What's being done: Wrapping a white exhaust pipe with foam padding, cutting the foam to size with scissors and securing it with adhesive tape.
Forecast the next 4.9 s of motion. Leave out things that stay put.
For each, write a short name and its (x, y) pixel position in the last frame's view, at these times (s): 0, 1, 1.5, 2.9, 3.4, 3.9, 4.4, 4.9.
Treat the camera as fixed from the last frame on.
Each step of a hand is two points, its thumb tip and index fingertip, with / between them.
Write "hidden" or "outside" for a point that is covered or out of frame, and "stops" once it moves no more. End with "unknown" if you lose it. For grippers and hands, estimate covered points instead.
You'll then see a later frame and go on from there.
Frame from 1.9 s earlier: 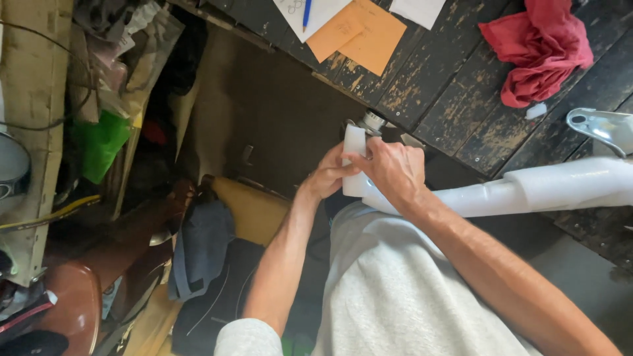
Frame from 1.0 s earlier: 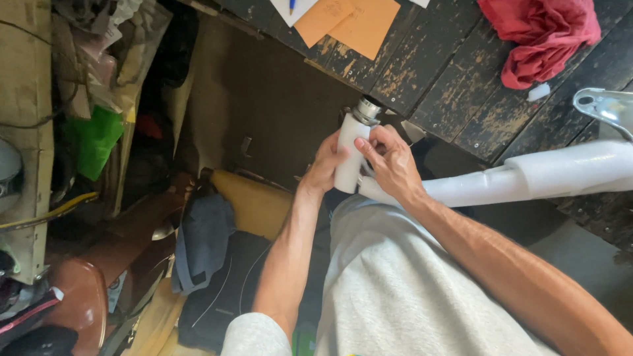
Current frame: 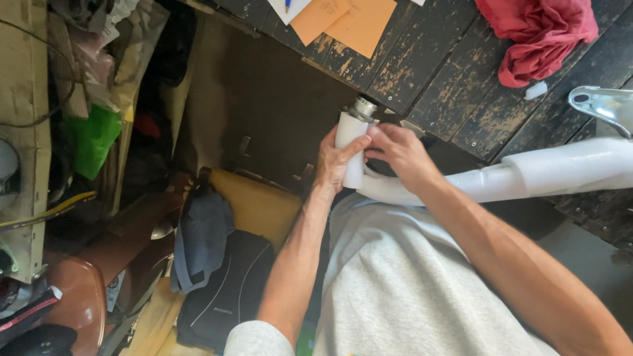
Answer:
short white foam padding piece: (351, 148) (351, 148) (349, 153) (352, 150) (350, 155) (336, 149) (334, 152) (330, 147)
foam-wrapped white exhaust pipe: (554, 168) (566, 165) (578, 173) (589, 172) (596, 169) (525, 161) (463, 157) (457, 152)
left hand: (374, 137)/(362, 129) (340, 123)/(358, 130) (345, 120)/(361, 130) (374, 143)/(362, 128) (370, 143)/(360, 132) (355, 141)/(346, 136) (351, 139)/(340, 135) (345, 137)/(336, 132)
right hand: (368, 129)/(363, 135) (365, 127)/(370, 124) (367, 136)/(367, 131) (372, 128)/(370, 127) (505, 178)/(496, 155) outside outside outside

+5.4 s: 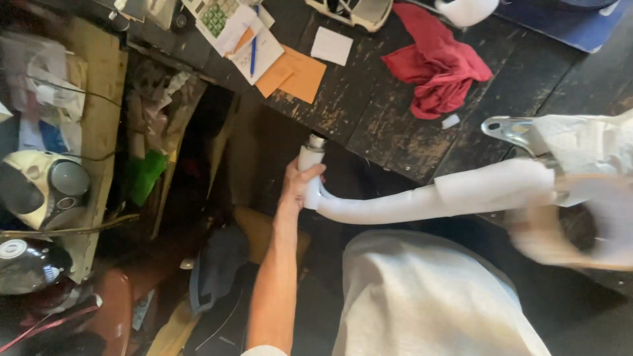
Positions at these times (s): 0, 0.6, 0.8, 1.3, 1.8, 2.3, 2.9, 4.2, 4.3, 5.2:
roll of brown adhesive tape: (478, 184) (281, 165) (296, 165) (307, 169) (314, 167) (324, 168) (329, 166) (343, 171) (346, 181) (282, 236)
short white foam padding piece: (311, 177) (318, 194) (322, 196) (316, 198) (315, 196) (311, 193) (308, 191) (306, 182) (306, 181) (300, 178)
foam-wrapped white exhaust pipe: (494, 188) (496, 189) (500, 192) (497, 192) (492, 190) (491, 194) (484, 190) (490, 195) (491, 195) (480, 192)
left hand: (326, 168)/(318, 162) (327, 171)/(321, 165) (335, 177)/(325, 164) (323, 176)/(318, 161) (326, 179)/(316, 157) (324, 177)/(316, 160) (322, 181)/(313, 158) (314, 164)/(313, 165) (315, 164)/(314, 164) (309, 177)/(314, 164)

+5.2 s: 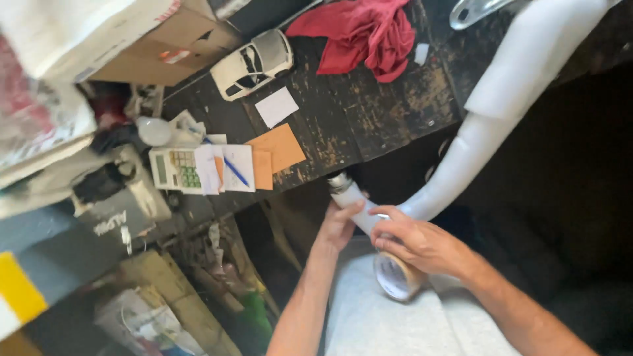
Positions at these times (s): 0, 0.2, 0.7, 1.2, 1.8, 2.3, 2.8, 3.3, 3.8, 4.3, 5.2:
roll of brown adhesive tape: (398, 275) (353, 256) (340, 253) (347, 244) (349, 238) (340, 228) (334, 206) (350, 196) (373, 193) (398, 178) (388, 176)
short white foam padding piece: (360, 210) (357, 201) (358, 208) (357, 206) (356, 203) (360, 204) (349, 193) (359, 211) (368, 229) (346, 221) (354, 218)
foam-wrapped white exhaust pipe: (524, 59) (522, 72) (509, 91) (492, 108) (482, 119) (485, 114) (497, 121) (508, 121) (535, 62) (478, 63) (493, 58)
left hand: (366, 202)/(358, 188) (370, 204)/(362, 187) (358, 200)/(354, 188) (336, 197)/(353, 185) (339, 191)/(355, 179) (343, 189)/(354, 179) (349, 196)/(358, 179) (345, 213)/(355, 193) (360, 205)/(363, 186) (337, 199)/(352, 184) (346, 192)/(353, 172)
right hand: (378, 239)/(380, 241) (360, 230)/(361, 232) (362, 244)/(356, 243) (371, 236)/(362, 239) (359, 230)/(359, 234) (348, 235)/(341, 233) (348, 185)/(345, 181) (357, 183)/(355, 174) (368, 192)/(369, 180) (376, 188)/(385, 167) (361, 187)/(379, 164)

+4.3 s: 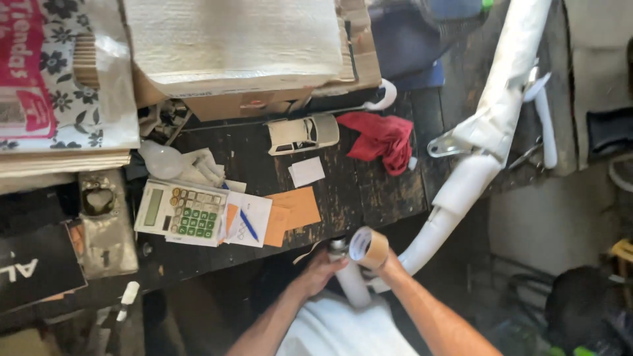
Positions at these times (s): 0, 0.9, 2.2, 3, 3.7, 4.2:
roll of brown adhesive tape: (369, 247) (370, 245) (378, 246) (379, 241) (384, 242) (362, 261)
short white foam padding piece: (353, 283) (357, 280) (358, 275) (355, 268) (356, 278) (358, 283)
foam-wrapped white exhaust pipe: (467, 183) (470, 182) (473, 182) (464, 195) (466, 217) (467, 219)
left hand: (349, 262)/(354, 249) (355, 256)/(351, 239) (358, 250)/(338, 233) (364, 256)/(321, 232) (352, 257)/(323, 241) (319, 267)/(321, 243)
right hand: (351, 255)/(356, 238) (349, 253)/(358, 234) (393, 246)/(391, 241) (393, 258)/(392, 235) (397, 252)/(396, 237) (376, 278)/(366, 253)

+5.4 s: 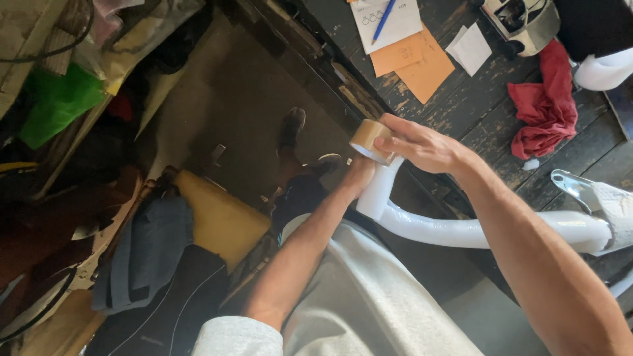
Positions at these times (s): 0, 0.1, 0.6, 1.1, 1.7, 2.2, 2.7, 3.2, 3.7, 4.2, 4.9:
roll of brown adhesive tape: (373, 141) (371, 141) (367, 141) (360, 137) (356, 138) (351, 142) (344, 146) (359, 142) (380, 137) (340, 138) (384, 175)
short white foam padding piece: (379, 188) (379, 188) (377, 188) (380, 174) (380, 172) (379, 169) (380, 169) (379, 179) (386, 170) stops
foam-wrapped white exhaust pipe: (569, 230) (573, 228) (576, 231) (577, 227) (584, 226) (582, 225) (582, 226) (565, 226) (565, 227) (566, 227) (570, 230)
left hand: (379, 145)/(386, 137) (380, 146)/(386, 139) (379, 154)/(383, 152) (395, 170)/(370, 160) (395, 174)/(343, 147) (391, 174)/(343, 147) (392, 175)/(341, 147) (393, 174)/(375, 148) (396, 174)/(383, 147) stops
right hand: (372, 140)/(376, 144) (371, 139)/(375, 144) (373, 141)/(375, 132) (367, 158)/(360, 141) (374, 158)/(356, 137) (353, 144)/(344, 135) (342, 148)/(357, 145) (340, 127)/(343, 121) (374, 174)/(376, 158) (356, 158)/(359, 159) (379, 196)/(388, 178)

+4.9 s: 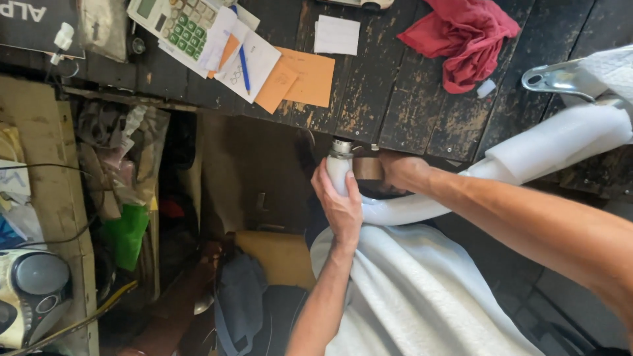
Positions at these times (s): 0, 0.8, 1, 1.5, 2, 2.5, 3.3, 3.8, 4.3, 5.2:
roll of brown adhesive tape: (368, 167) (376, 182) (378, 180) (380, 182) (379, 183) (381, 192) (350, 220) (331, 229) (325, 233) (328, 210)
short white foam padding piece: (339, 177) (341, 180) (344, 188) (346, 191) (348, 190) (348, 187) (346, 174) (350, 179) (351, 184) (359, 185)
foam-wrapped white exhaust pipe: (559, 141) (556, 142) (557, 140) (551, 146) (548, 144) (546, 145) (549, 146) (553, 145) (544, 147) (510, 166)
left hand: (350, 174)/(325, 159) (355, 175)/(327, 158) (361, 177)/(335, 156) (337, 180)/(352, 181) (350, 176)/(352, 182) (341, 172)/(351, 181) (336, 176)/(349, 182) (334, 184)/(350, 186) (337, 176)/(340, 167) (359, 184)/(354, 170)
right hand: (371, 189)/(377, 166) (381, 199)/(400, 182) (381, 200)/(401, 181) (381, 199)/(402, 178) (394, 197)/(402, 175) (403, 212)/(399, 183) (355, 225)/(353, 199) (330, 237)/(336, 214) (338, 232)/(325, 201) (350, 217)/(356, 207)

